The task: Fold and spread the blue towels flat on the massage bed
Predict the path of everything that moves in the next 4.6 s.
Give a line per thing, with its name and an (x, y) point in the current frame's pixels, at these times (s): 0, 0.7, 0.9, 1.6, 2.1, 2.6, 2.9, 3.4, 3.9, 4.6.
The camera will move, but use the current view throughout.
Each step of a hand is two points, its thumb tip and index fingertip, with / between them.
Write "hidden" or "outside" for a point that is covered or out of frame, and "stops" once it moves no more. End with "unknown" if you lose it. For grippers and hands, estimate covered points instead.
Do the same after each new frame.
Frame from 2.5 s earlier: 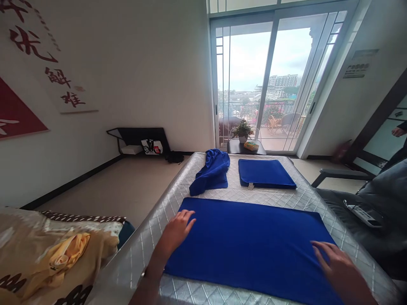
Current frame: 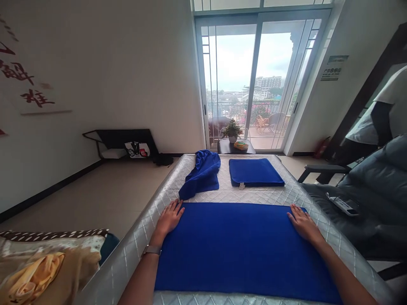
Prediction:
left hand: (183, 209)/(182, 200) (241, 215)/(239, 205) (224, 214)/(222, 203) (187, 209)/(184, 201) (186, 210)/(184, 201) (186, 210)/(184, 201) (198, 206)/(194, 197) (242, 218)/(240, 206) (194, 212)/(192, 202) (203, 216)/(200, 205)
right hand: (286, 215)/(288, 205) (290, 215)/(291, 206) (290, 215)/(291, 206) (273, 211)/(272, 200) (252, 216)/(252, 205) (295, 216)/(295, 207) (289, 215)/(288, 206) (239, 217)/(237, 206) (285, 216)/(284, 206) (274, 220)/(273, 209)

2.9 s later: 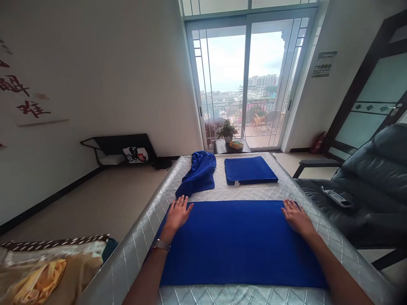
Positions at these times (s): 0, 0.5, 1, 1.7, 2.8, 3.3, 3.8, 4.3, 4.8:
left hand: (194, 205)/(190, 197) (236, 214)/(234, 203) (191, 211)/(188, 202) (199, 214)/(196, 204) (193, 237)/(186, 221) (202, 260)/(199, 236) (173, 250)/(166, 232) (220, 268)/(217, 242) (165, 259)/(159, 242)
right hand: (281, 209)/(281, 200) (234, 213)/(232, 203) (278, 211)/(278, 201) (267, 215)/(266, 204) (268, 239)/(267, 223) (263, 252)/(262, 233) (293, 248)/(291, 232) (244, 258)/(244, 237) (314, 258)/(317, 241)

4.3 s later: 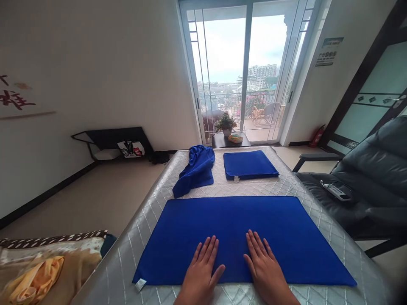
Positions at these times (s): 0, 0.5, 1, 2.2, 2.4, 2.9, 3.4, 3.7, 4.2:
left hand: (219, 268)/(216, 242) (163, 259)/(156, 242) (236, 236)/(233, 217) (236, 211)/(232, 200) (233, 212)/(231, 200) (180, 206)/(179, 198) unknown
right hand: (245, 257)/(244, 235) (316, 255)/(318, 237) (232, 228)/(235, 213) (232, 211)/(231, 200) (233, 210)/(233, 200) (290, 207)/(290, 197) (289, 206)/(290, 197) (248, 207)/(248, 197) (255, 208)/(255, 197)

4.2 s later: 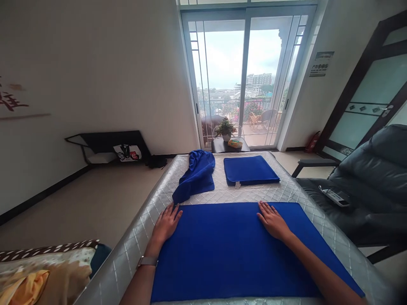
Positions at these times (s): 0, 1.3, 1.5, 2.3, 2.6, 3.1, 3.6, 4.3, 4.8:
left hand: (181, 213)/(178, 204) (217, 214)/(214, 203) (194, 213)/(191, 204) (182, 213)/(178, 204) (181, 213)/(177, 204) (183, 211)/(175, 205) (241, 215)/(236, 203) (178, 212)/(173, 204) (180, 212)/(174, 204)
right hand: (258, 215)/(258, 204) (287, 212)/(289, 202) (288, 212)/(289, 202) (231, 214)/(232, 203) (250, 213)/(251, 203) (286, 209)/(289, 201) (286, 210)/(288, 201) (286, 210)/(289, 201) (250, 213)/(250, 202)

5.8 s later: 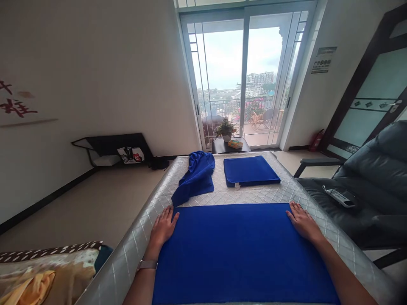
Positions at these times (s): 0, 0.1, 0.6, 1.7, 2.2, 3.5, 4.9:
left hand: (177, 214)/(172, 206) (177, 214)/(171, 206) (229, 222)/(227, 208) (181, 215)/(176, 206) (180, 215)/(176, 207) (209, 215)/(205, 205) (176, 213)/(171, 205)
right hand: (288, 213)/(290, 203) (288, 213)/(290, 203) (288, 213)/(289, 203) (273, 211)/(273, 201) (240, 216)/(242, 204) (285, 212)/(287, 202) (263, 215)/(263, 204)

